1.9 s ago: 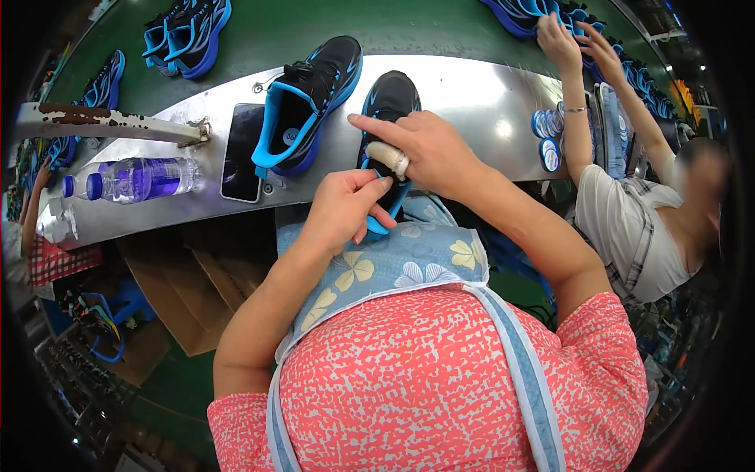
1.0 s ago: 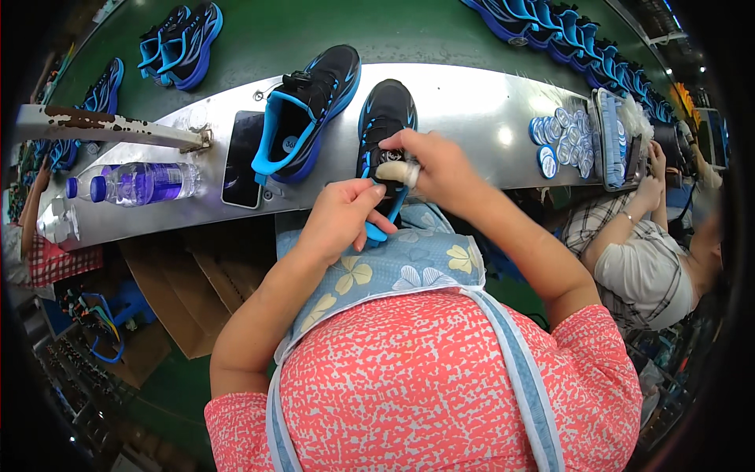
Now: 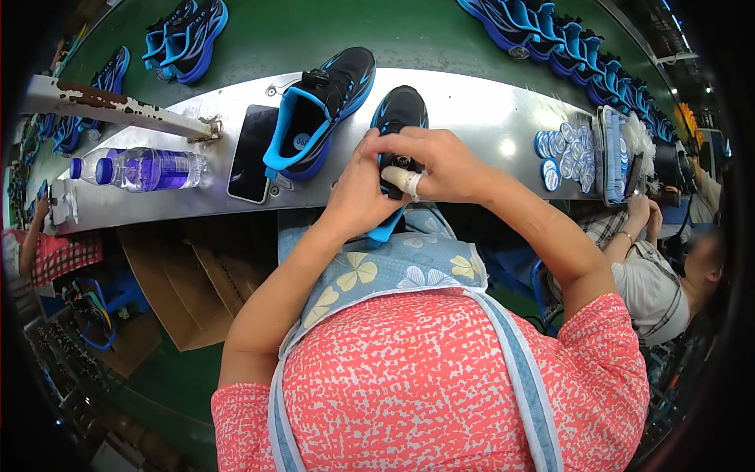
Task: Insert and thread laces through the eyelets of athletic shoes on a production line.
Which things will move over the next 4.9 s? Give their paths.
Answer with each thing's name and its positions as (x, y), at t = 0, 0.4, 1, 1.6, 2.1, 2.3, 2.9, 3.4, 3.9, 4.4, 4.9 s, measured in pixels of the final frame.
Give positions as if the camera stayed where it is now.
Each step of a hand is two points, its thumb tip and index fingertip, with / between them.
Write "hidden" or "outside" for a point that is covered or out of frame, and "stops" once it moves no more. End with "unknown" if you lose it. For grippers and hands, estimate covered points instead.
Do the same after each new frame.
black and blue sneaker: (398, 142) (397, 147) (395, 149) (399, 166) (460, 123) (462, 111) stops
black and blue sneaker: (319, 114) (319, 114) (319, 114) (319, 114) (328, 141) (344, 156) (349, 156) (344, 142) stops
left hand: (407, 196)/(378, 135) (411, 194)/(372, 130) (411, 178)/(385, 125) (406, 197)/(383, 134) (301, 142)/(305, 123) (315, 159)/(320, 143) (347, 166)/(357, 182) (342, 178)/(360, 186) (347, 183)/(363, 190) stops
right hand: (397, 180)/(376, 148) (407, 178)/(398, 149) (401, 164)/(387, 118) (393, 127)/(387, 97) (482, 133)/(457, 99) (401, 155)/(370, 107) (387, 164)/(331, 136) (366, 172)/(320, 141) (350, 168)/(318, 135) (350, 167)/(319, 130) (349, 164)/(315, 122)

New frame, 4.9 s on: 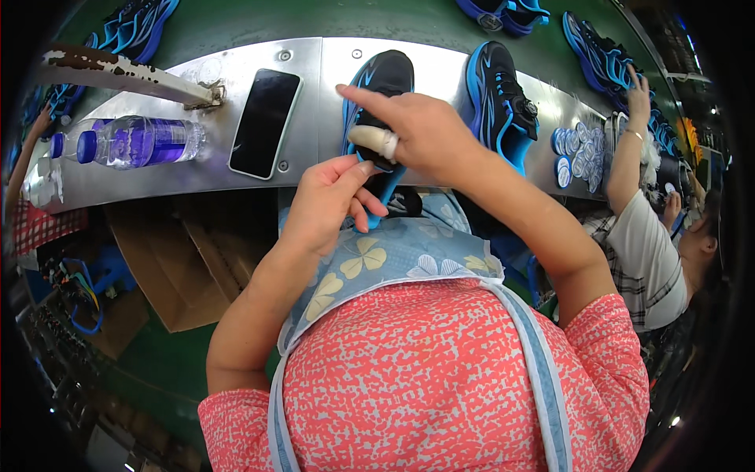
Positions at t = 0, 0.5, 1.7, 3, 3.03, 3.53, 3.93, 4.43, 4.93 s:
black and blue sneaker: (501, 106) (501, 106) (501, 106) (501, 106) (501, 106) (501, 106) (451, 114) outside outside
black and blue sneaker: (377, 122) (369, 121) (369, 124) (368, 120) (368, 120) (369, 124) (380, 119) outside outside
black and blue sneaker: (523, 15) (523, 15) (523, 15) (523, 15) (523, 15) (523, 15) (523, 15) (523, 15) outside
black and blue sneaker: (484, 12) (484, 12) (484, 12) (484, 12) (484, 12) (484, 12) (484, 12) (484, 12) outside
left hand: (368, 164)/(384, 172) (367, 167)/(382, 175) (362, 150)/(381, 163) (363, 150)/(383, 165) (363, 150)/(383, 165) (362, 154)/(378, 163) (438, 221)/(455, 155) outside (452, 16)/(442, 4)
right hand: (375, 142)/(343, 91) (370, 152)/(337, 107) (361, 137)/(357, 126) (398, 150)/(383, 121) (399, 151)/(381, 122) (402, 137)/(391, 104) (494, 108)/(475, 105) (474, 143)/(459, 134) (483, 147)/(467, 140)

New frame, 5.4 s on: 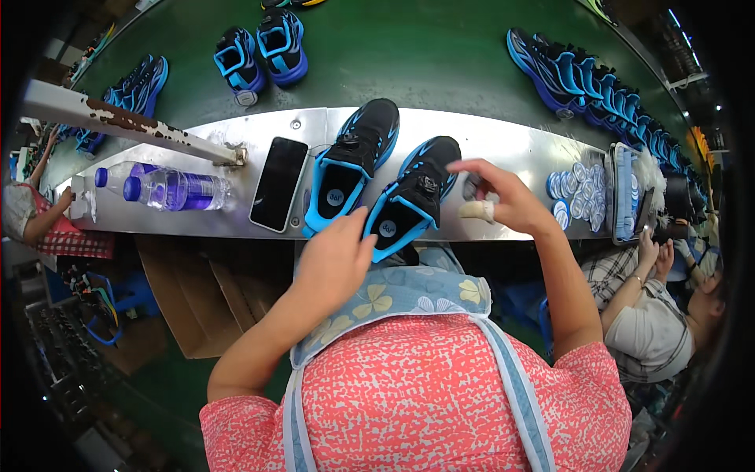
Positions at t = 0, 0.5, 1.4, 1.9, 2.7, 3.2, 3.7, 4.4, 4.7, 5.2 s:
black and blue sneaker: (413, 197) (414, 214) (407, 206) (403, 211) (405, 207) (412, 208) (418, 204) (415, 200) stops
left hand: (368, 237)/(366, 208) (378, 205)/(372, 204) (403, 227)/(406, 241) (402, 230)/(409, 241) (403, 229)/(410, 242) (401, 227)/(407, 242) (406, 233)/(411, 247) (401, 222)/(406, 241) stops
right hand: (462, 211)/(452, 171) (441, 215)/(414, 196) (413, 221)/(387, 180) (411, 223)/(386, 185) (413, 216)/(393, 178) (411, 206)/(403, 167) (417, 228)/(411, 199) (402, 218)/(390, 199) (422, 229)/(405, 171) (414, 225)/(413, 200)

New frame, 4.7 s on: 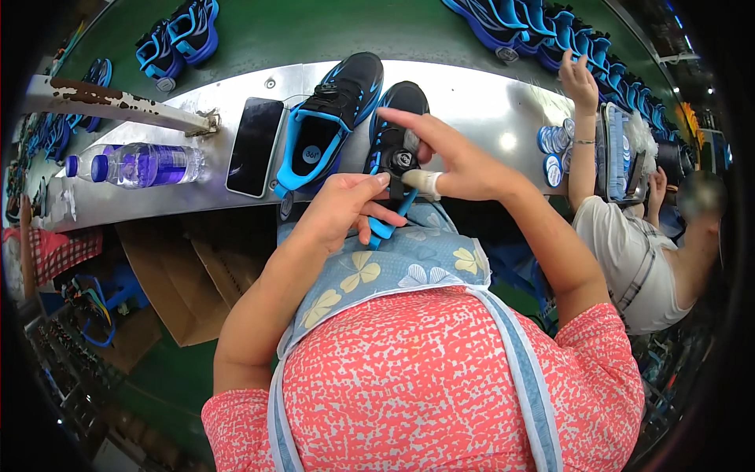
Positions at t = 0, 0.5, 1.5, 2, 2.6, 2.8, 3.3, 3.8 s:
black and blue sneaker: (398, 144) (397, 146) (444, 114) stops
black and blue sneaker: (330, 123) (330, 123) (335, 129) (356, 155) (352, 145) (350, 140) stops
left hand: (388, 174)/(394, 195) (385, 176)/(396, 194) (307, 149)/(307, 136) (322, 157)/(323, 149) (347, 168)/(351, 178) (349, 171)/(353, 176) (358, 178)/(353, 185) (355, 184)/(356, 189)
right hand: (409, 181)/(387, 121) (400, 178)/(398, 151) (500, 145)/(482, 96) (388, 178)/(355, 151) (364, 163)/(332, 133) (356, 165)/(328, 124) (356, 160)/(327, 129) (354, 157)/(329, 124)

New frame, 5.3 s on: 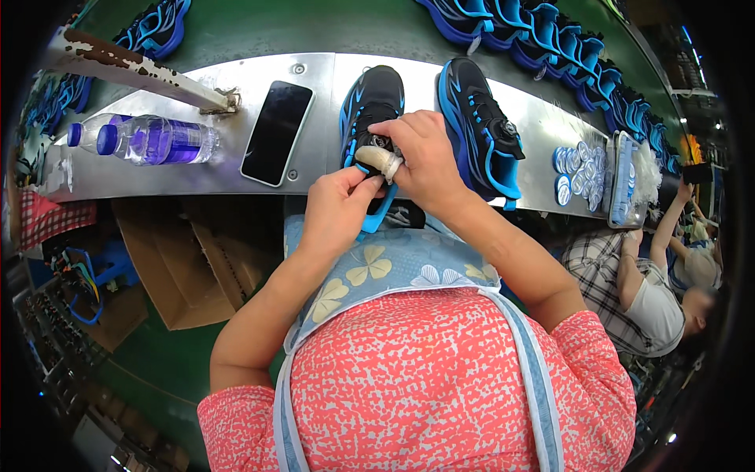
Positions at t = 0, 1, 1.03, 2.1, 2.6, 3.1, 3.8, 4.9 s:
black and blue sneaker: (480, 130) (480, 130) (480, 130) (480, 130) (480, 130) (432, 137) outside outside
black and blue sneaker: (372, 136) (365, 141) (365, 139) (367, 143) (369, 152) (377, 136) (215, 1) (215, 1)
black and blue sneaker: (504, 22) (504, 22) (504, 22) (504, 22) (504, 22) (504, 22) outside (457, 159)
black and blue sneaker: (458, 18) (458, 18) (458, 18) (458, 18) (458, 18) (458, 18) outside (362, 105)
left hand: (377, 182)/(382, 179) (385, 181)/(343, 130) (384, 181)/(342, 130) (396, 185)/(358, 118) (393, 184)/(357, 114) (422, 228)/(423, 184) (412, 21)/(403, 6) (405, 146)/(392, 153)
right hand: (379, 155)/(375, 132) (372, 165)/(380, 138) (371, 165)/(380, 139) (393, 172)/(371, 126) (419, 167)/(378, 132) (453, 150)/(449, 122) (447, 25)/(451, 9) (458, 178)/(432, 150)

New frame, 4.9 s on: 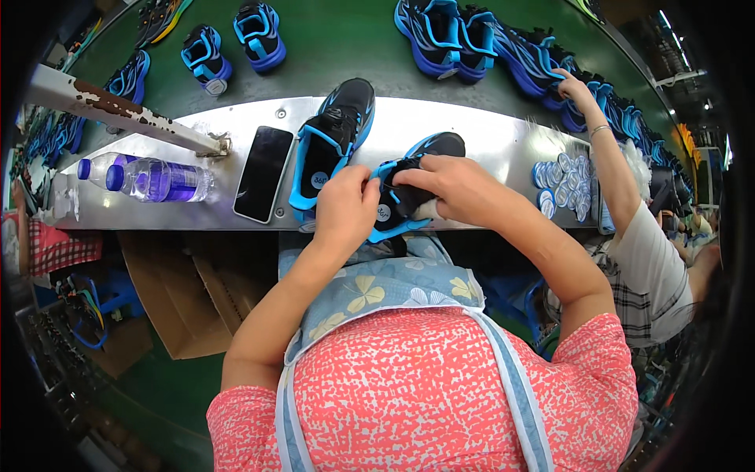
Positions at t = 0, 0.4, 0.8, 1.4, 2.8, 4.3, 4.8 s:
black and blue sneaker: (413, 186) (416, 178) (391, 170) (384, 170) (390, 167) (383, 174) (381, 189)
left hand: (378, 179)/(368, 186) (400, 197)/(399, 214) (391, 206)/(395, 223) (390, 203)/(396, 218) (390, 205)/(397, 221) (387, 196)/(396, 215) (382, 199)/(396, 213)
right hand: (432, 205)/(405, 180) (413, 195)/(386, 163) (400, 197)/(372, 155) (393, 193)/(371, 148) (394, 182)/(388, 148) (411, 194)/(397, 154) (414, 181)/(405, 145)

